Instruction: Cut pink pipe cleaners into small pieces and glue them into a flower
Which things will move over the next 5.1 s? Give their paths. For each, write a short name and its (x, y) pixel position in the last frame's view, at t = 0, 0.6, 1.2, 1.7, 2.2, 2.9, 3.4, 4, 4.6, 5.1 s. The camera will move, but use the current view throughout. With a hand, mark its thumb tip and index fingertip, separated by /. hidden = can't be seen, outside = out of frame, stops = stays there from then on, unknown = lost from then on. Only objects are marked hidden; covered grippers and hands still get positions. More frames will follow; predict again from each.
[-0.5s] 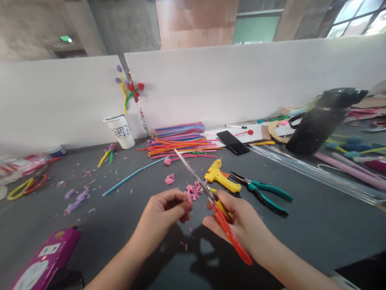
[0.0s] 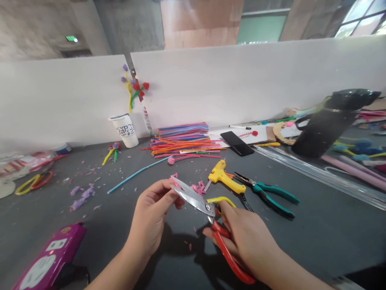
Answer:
scissors with red and yellow handles: (212, 214) (212, 213) (212, 214) (225, 198) (215, 200) (216, 213) (211, 213) (212, 213) (223, 200) (223, 192)
short pink pipe cleaner piece: (177, 185) (174, 189) (174, 187) (201, 207) (209, 222) (179, 187) (174, 184) (174, 186) (180, 185) hidden
left hand: (179, 189)/(179, 190) (178, 186)/(179, 190) (178, 186)/(178, 190) (205, 209)/(204, 214) (210, 224)/(211, 223) (184, 190)/(183, 195) (178, 187)/(180, 189) (178, 186)/(179, 191) (184, 189)/(183, 195) (177, 184)/(181, 185)
right hand: (204, 228)/(218, 221) (204, 224)/(218, 220) (205, 225)/(221, 224) (209, 207)/(213, 213) (207, 216)/(211, 219) (208, 231)/(222, 222) (203, 226)/(219, 219) (204, 225)/(219, 221) (214, 208)/(232, 218) (215, 200)/(231, 211)

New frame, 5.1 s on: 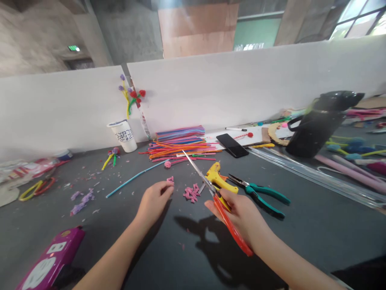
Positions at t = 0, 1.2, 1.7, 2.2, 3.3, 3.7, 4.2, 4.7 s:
scissors with red and yellow handles: (215, 193) (206, 193) (204, 200) (205, 209) (201, 213) (201, 213) (200, 213) (211, 199)
short pink pipe cleaner piece: hidden (198, 213) (198, 217) (170, 188) (162, 189) (162, 189) (161, 190) (186, 200)
left hand: (172, 187)/(177, 188) (199, 212)/(199, 219) (200, 221)/(200, 222) (173, 193)/(172, 195) (165, 189)/(165, 193) (165, 188)/(165, 193) (164, 188)/(164, 190) (188, 202)/(188, 209)
right hand: (207, 202)/(222, 212) (199, 209)/(202, 211) (202, 217)/(205, 216) (199, 223)/(216, 222) (193, 223)/(207, 215) (193, 223)/(208, 216) (193, 223)/(209, 219) (199, 208)/(204, 215)

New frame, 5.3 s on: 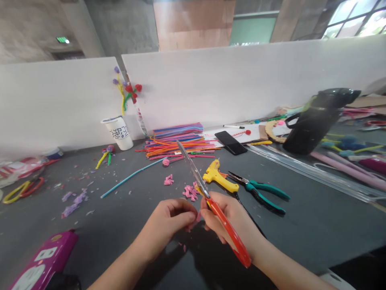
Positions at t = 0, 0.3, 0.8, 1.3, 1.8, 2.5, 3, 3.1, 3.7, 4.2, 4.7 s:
scissors with red and yellow handles: (208, 198) (207, 198) (203, 213) (202, 212) (202, 212) (214, 192) (207, 201) (211, 201) (205, 214) stops
short pink pipe cleaner piece: (198, 216) (197, 215) (165, 185) (163, 189) (163, 189) (198, 212) (200, 221) (199, 218) (167, 186) (164, 187) (163, 188)
left hand: (197, 216)/(199, 221) (196, 215)/(197, 217) (166, 189)/(166, 191) (167, 189)/(167, 190) (166, 188)/(166, 189) (200, 214)/(201, 220) (201, 223)/(204, 226) (200, 221)/(201, 225) (168, 189)/(169, 190) stops
right hand: (202, 214)/(205, 216) (199, 211)/(206, 216) (201, 228)/(212, 222) (198, 221)/(209, 219) (194, 224)/(209, 218) (200, 204)/(201, 210) (202, 216)/(206, 219) (204, 213)/(208, 216) (200, 229)/(212, 220) (201, 222)/(212, 218) (199, 222)/(212, 219)

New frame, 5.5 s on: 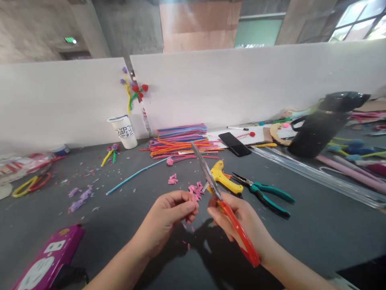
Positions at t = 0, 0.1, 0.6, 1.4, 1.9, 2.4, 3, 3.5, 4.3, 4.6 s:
scissors with red and yellow handles: (220, 199) (219, 195) (214, 199) (215, 213) (209, 213) (207, 214) (208, 215) (215, 210) (219, 184) (223, 189)
short pink pipe cleaner piece: (195, 199) (201, 209) (206, 220) (175, 184) (175, 186) (171, 185) (171, 186) (176, 186) (181, 191) hidden
left hand: (197, 202)/(196, 208) (203, 210)/(204, 215) (206, 219)/(211, 225) (179, 187)/(178, 193) (177, 188)/(177, 188) (174, 187)/(173, 189) (174, 186)/(174, 189) (179, 188)/(178, 193) (179, 188)/(184, 192) (168, 185)/(173, 183)
right hand: (206, 208)/(213, 216) (205, 205)/(206, 211) (206, 215)/(209, 219) (208, 227)/(221, 224) (203, 227)/(215, 220) (202, 224)/(214, 223) (201, 226)/(216, 226) (204, 219)/(222, 224) (210, 196)/(214, 201) (213, 201)/(219, 207)

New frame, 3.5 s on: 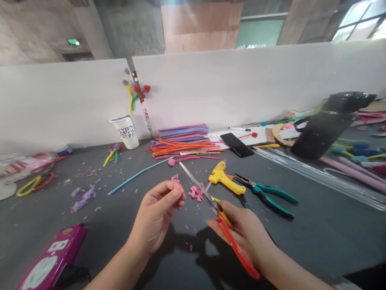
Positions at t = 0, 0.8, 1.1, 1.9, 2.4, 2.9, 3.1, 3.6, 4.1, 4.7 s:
scissors with red and yellow handles: (218, 211) (222, 185) (226, 190) (218, 195) (217, 195) (213, 196) (215, 199) (219, 203) (213, 214) (212, 214)
short pink pipe cleaner piece: hidden hidden hidden (175, 185) (173, 193) stops
short pink pipe cleaner piece: hidden hidden hidden hidden (167, 184) (204, 214) (207, 219) (196, 198) (177, 184) (174, 186)
left hand: (181, 189)/(181, 194) (182, 188)/(186, 193) (170, 186)/(175, 183) (169, 186)/(172, 190) (168, 185)/(171, 185) (207, 218)/(204, 219) (209, 222)/(209, 222) (199, 204)/(197, 205) (177, 188)/(177, 189) (176, 187)/(176, 188)
right hand: (206, 220)/(225, 226) (213, 197)/(217, 202) (216, 202)/(221, 208) (210, 209)/(220, 215) (210, 209)/(219, 215) (207, 212)/(210, 214) (208, 214)/(210, 217) (210, 217)/(222, 217) (209, 226)/(221, 221) (207, 220)/(218, 216)

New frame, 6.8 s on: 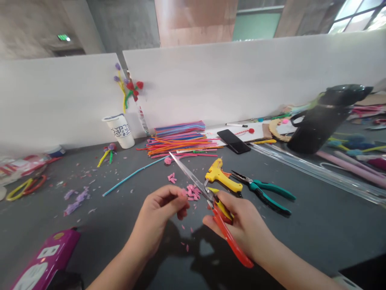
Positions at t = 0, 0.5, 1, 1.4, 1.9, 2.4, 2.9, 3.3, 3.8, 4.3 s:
scissors with red and yellow handles: (213, 203) (209, 213) (207, 210) (206, 210) (206, 211) (206, 211) (207, 213) (207, 212) (221, 195) (207, 200)
short pink pipe cleaner piece: (184, 193) (169, 185) (167, 187) (166, 188) (166, 187) (165, 187) (166, 187) (166, 187) (198, 209) (202, 219)
left hand: (189, 198)/(187, 201) (171, 188)/(170, 189) (169, 187)/(170, 191) (169, 187)/(169, 190) (169, 187)/(169, 189) (170, 187)/(169, 191) (171, 186)/(169, 192) (171, 187)/(169, 191) (201, 212)/(200, 218) (200, 223)/(203, 223)
right hand: (202, 218)/(220, 218) (201, 228)/(216, 220) (201, 223)/(214, 214) (200, 221)/(215, 215) (200, 221)/(216, 218) (199, 223)/(215, 219) (202, 223)/(217, 221) (201, 225)/(217, 221) (207, 207)/(208, 211) (206, 218)/(211, 220)

